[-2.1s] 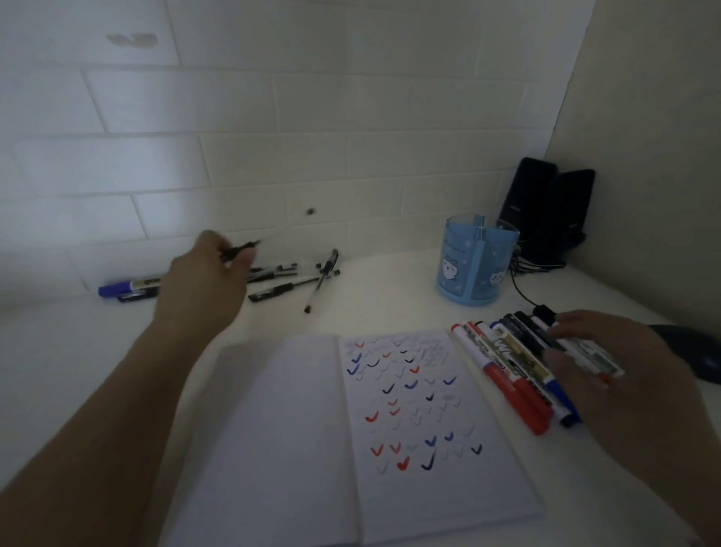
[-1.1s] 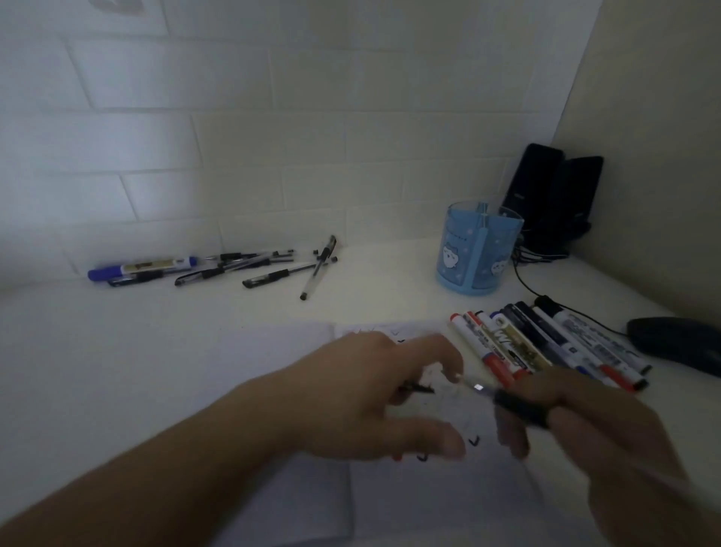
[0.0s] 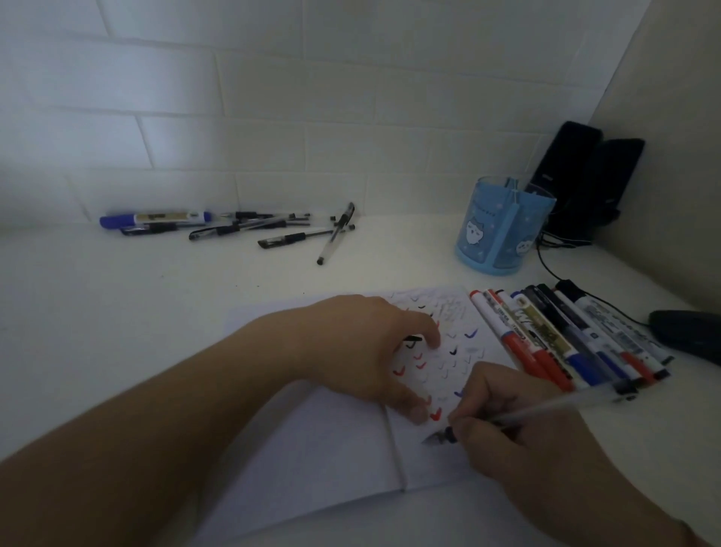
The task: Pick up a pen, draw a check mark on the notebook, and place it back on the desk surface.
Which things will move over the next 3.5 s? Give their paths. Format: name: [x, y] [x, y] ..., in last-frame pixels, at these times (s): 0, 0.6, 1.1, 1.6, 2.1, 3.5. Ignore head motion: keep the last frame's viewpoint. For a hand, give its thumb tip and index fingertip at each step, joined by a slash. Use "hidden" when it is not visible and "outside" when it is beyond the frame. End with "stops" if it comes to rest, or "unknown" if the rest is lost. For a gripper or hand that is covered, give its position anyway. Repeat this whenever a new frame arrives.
clear black-capped gel pen: [532, 412] [537, 414] [571, 400] [544, 388] [582, 378] outside
left hand: [434, 412]/[445, 334] [435, 414]/[446, 336] [410, 327]/[432, 319] [440, 357]/[451, 343] [467, 337]/[498, 332] outside
right hand: [445, 427]/[453, 428] [448, 423]/[460, 429] [486, 402]/[489, 381] [505, 377]/[497, 366] [559, 345]/[518, 359] outside

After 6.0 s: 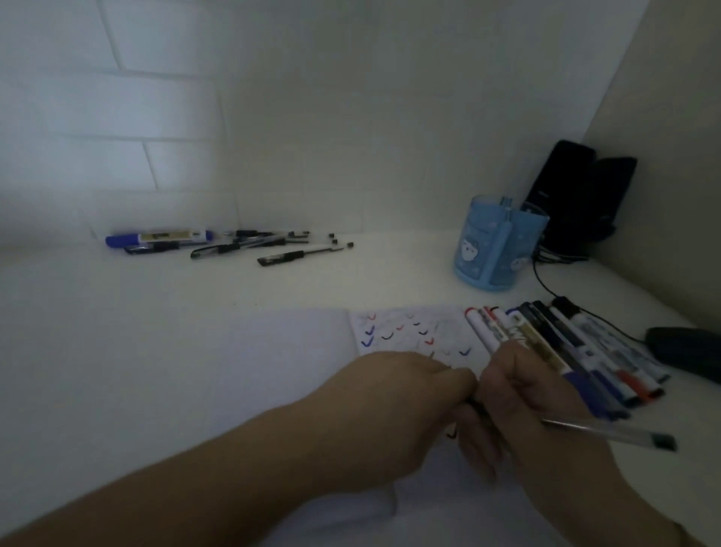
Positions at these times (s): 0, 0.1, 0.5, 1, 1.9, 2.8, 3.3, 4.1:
clear black-capped gel pen: [558, 422] [556, 418] [582, 422] [530, 427] [571, 412] [567, 353] [566, 337] [525, 336]
clear black-capped gel pen: [305, 253] [305, 253] [305, 253] [305, 253] [305, 253] [305, 253] [305, 253] [351, 236]
left hand: [465, 403]/[462, 402] [471, 400]/[460, 402] [448, 354]/[449, 372] [437, 379]/[416, 391] [424, 351]/[446, 350] [433, 328]/[455, 317] [287, 277]/[287, 261] [315, 237]/[323, 230]

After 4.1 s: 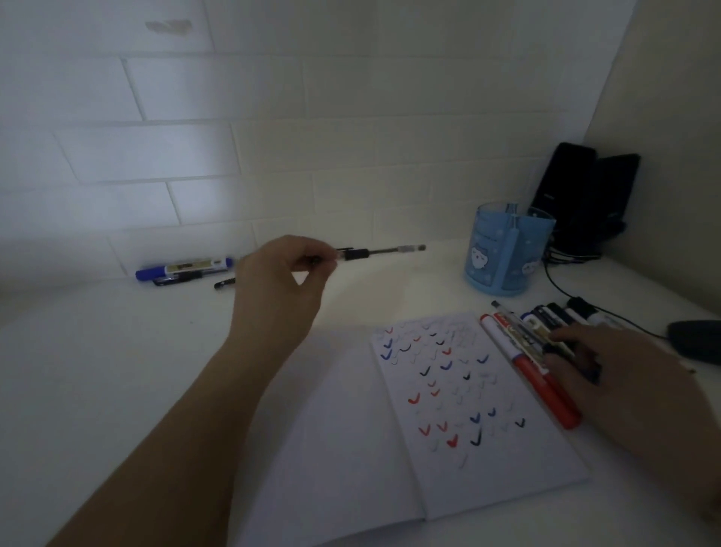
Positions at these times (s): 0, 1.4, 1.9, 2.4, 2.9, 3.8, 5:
clear black-capped gel pen: [363, 254] [606, 428] [587, 433] [588, 416] [572, 409] [638, 330] [560, 342]
clear black-capped gel pen: [228, 283] [228, 283] [228, 283] [228, 283] [228, 283] [228, 283] [266, 292]
left hand: [329, 258]/[337, 251] [412, 338]/[437, 346] [430, 367]/[442, 342] [452, 370]/[474, 370] [457, 375]/[482, 377] [467, 392]/[479, 334] [258, 294]/[254, 292]
right hand: [539, 357]/[545, 334] [517, 414]/[505, 408] [494, 439]/[525, 454] [550, 412]/[509, 389] [521, 406]/[513, 389] [558, 353]/[552, 337] [559, 358]/[565, 346]

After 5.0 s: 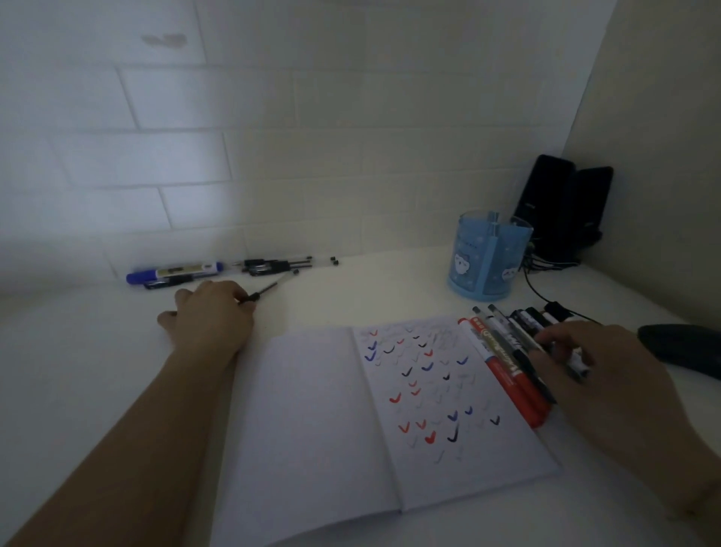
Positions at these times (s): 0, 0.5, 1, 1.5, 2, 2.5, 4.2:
clear black-capped gel pen: [255, 295] [516, 417] [559, 475] [559, 401] [555, 403] [557, 400] [569, 308]
left hand: [248, 297]/[244, 295] [447, 392]/[471, 404] [474, 460]/[491, 434] [396, 365]/[422, 373] [402, 362]/[422, 372] [406, 368]/[440, 364] [310, 294]/[296, 277]
right hand: [533, 359]/[539, 348] [463, 418]/[454, 346] [484, 436]/[453, 406] [479, 398]/[517, 423] [485, 401]/[526, 420] [488, 399]/[529, 420] [569, 330]/[563, 328]

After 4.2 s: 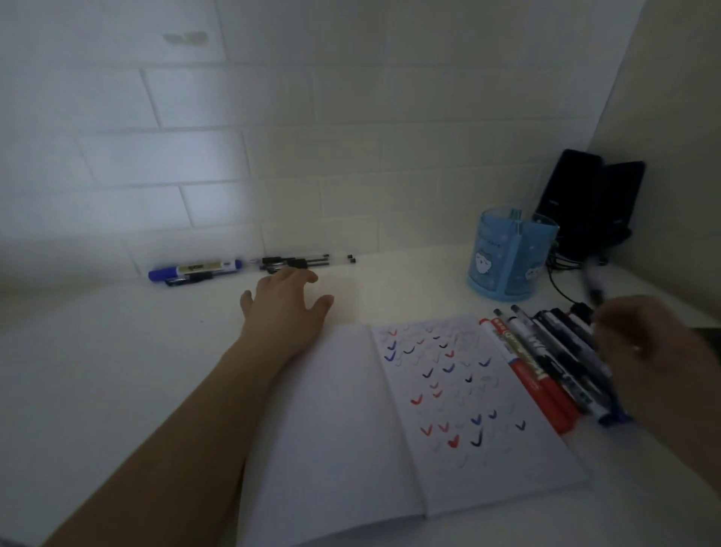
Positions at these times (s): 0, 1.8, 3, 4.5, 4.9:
clear black-capped gel pen: [309, 264] [646, 435] [609, 404] [579, 320] [538, 344]
clear black-capped gel pen: [294, 261] [294, 261] [294, 261] [300, 262] [317, 244]
left hand: [329, 293]/[314, 275] [438, 369]/[478, 345] [458, 359]/[485, 357] [289, 267]/[286, 257] [295, 245]/[294, 247]
right hand: [599, 332]/[592, 330] [563, 400]/[544, 408] [571, 390]/[535, 385] [593, 335]/[575, 311] [550, 356]/[542, 346]

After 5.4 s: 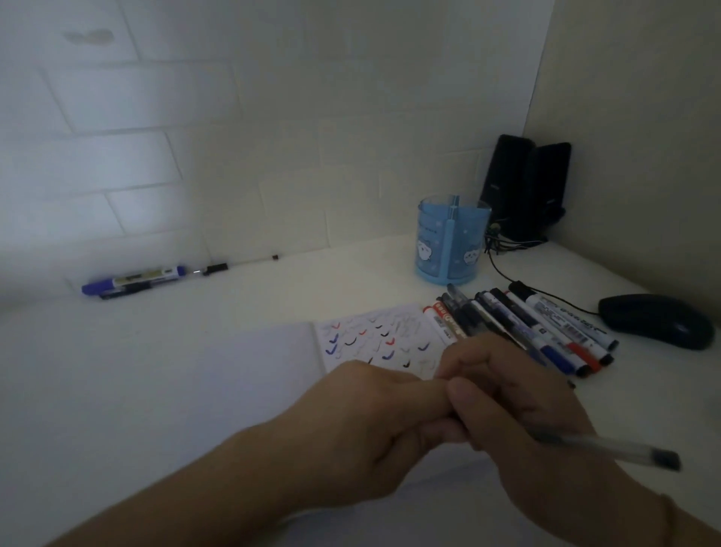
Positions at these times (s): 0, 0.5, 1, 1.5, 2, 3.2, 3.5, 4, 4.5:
clear black-capped gel pen: [552, 438] [537, 360] [517, 369] [511, 369] [480, 390] [491, 326] stops
clear black-capped gel pen: [139, 289] [139, 289] [139, 289] [139, 289] [139, 289] [162, 285] [165, 284] [246, 298] hidden
blue-capped whiteboard marker: [134, 280] [134, 280] [134, 280] [134, 280] [134, 280] [133, 278] [147, 284] [243, 292] [297, 283]
left hand: [456, 413]/[465, 417] [373, 352]/[391, 354] [388, 365]/[403, 355] [385, 347]/[400, 344] [406, 372]/[427, 345] [172, 287]/[172, 271] [162, 281]/[167, 268] [253, 299]/[270, 276] [291, 287]/[331, 267]
right hand: [452, 386]/[437, 399] [460, 352]/[478, 366] [458, 375]/[500, 396] [487, 362]/[455, 361] [458, 386]/[463, 391] [471, 345]/[485, 318] [471, 345]/[485, 320] [462, 347]/[477, 324] [461, 346]/[470, 329]

